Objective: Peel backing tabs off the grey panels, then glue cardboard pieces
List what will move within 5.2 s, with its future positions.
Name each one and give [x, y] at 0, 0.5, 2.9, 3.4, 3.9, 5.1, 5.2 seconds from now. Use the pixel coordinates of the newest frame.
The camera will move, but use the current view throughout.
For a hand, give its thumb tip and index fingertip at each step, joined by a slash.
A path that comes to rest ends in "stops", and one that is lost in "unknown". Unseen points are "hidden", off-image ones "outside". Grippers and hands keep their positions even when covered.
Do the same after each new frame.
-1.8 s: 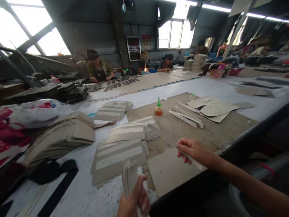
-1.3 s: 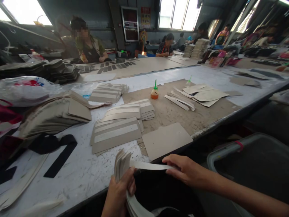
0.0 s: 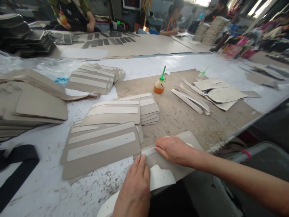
bundle of white strips: [147, 184] [148, 181] hidden hidden [153, 173] outside hidden
white strip: [165, 146] [166, 146] [159, 144] [159, 144] [162, 145] hidden hidden
right hand: [156, 148]/[159, 150] [156, 146]/[159, 149] [189, 134]/[190, 134] [190, 130]/[191, 128] [168, 124]/[169, 111] [120, 149]/[114, 141] [87, 177]/[84, 169]

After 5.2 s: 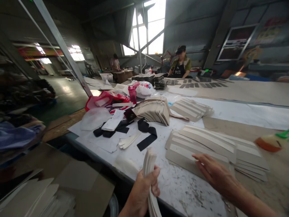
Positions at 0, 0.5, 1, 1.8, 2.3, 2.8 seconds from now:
bundle of white strips: [149, 178] [151, 215] outside outside outside outside
left hand: [160, 168]/[158, 170] [149, 182]/[152, 176] outside outside outside outside
right hand: [197, 164]/[191, 158] [151, 208]/[150, 191] outside outside outside outside

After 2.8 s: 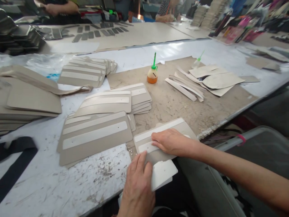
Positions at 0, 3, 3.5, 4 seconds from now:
right hand: [153, 144]/[156, 143] [186, 128]/[185, 126] [191, 125]/[186, 121] [164, 124]/[163, 110]

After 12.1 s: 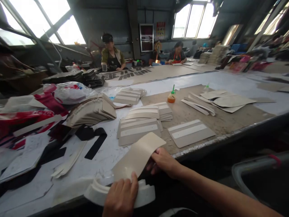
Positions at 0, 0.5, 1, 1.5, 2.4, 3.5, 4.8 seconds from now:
bundle of white strips: [120, 194] [122, 185] [137, 187] [145, 187] [136, 199] [126, 209] [135, 179]
grey cardboard panel: [138, 156] [149, 154] stops
white strip: hidden hidden hidden hidden [143, 178] [144, 183] [144, 154]
left hand: [126, 188]/[133, 176] [127, 182]/[134, 171] [147, 180]/[143, 177] [156, 181]/[150, 165] [141, 177]/[140, 170] [130, 175]/[128, 186] [124, 182]/[131, 166]
right hand: [145, 153]/[142, 157] [160, 153]/[159, 165] [145, 182]/[145, 180] [147, 177]/[144, 175] [144, 166]/[147, 176] [134, 173]/[139, 179] [133, 157]/[135, 157]

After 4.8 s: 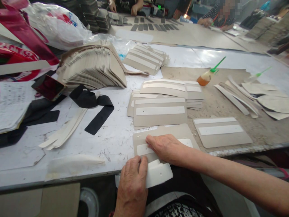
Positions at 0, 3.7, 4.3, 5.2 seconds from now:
bundle of white strips: [151, 176] hidden [180, 179] [187, 172]
right hand: [149, 146]/[149, 145] [187, 136]/[187, 139] stops

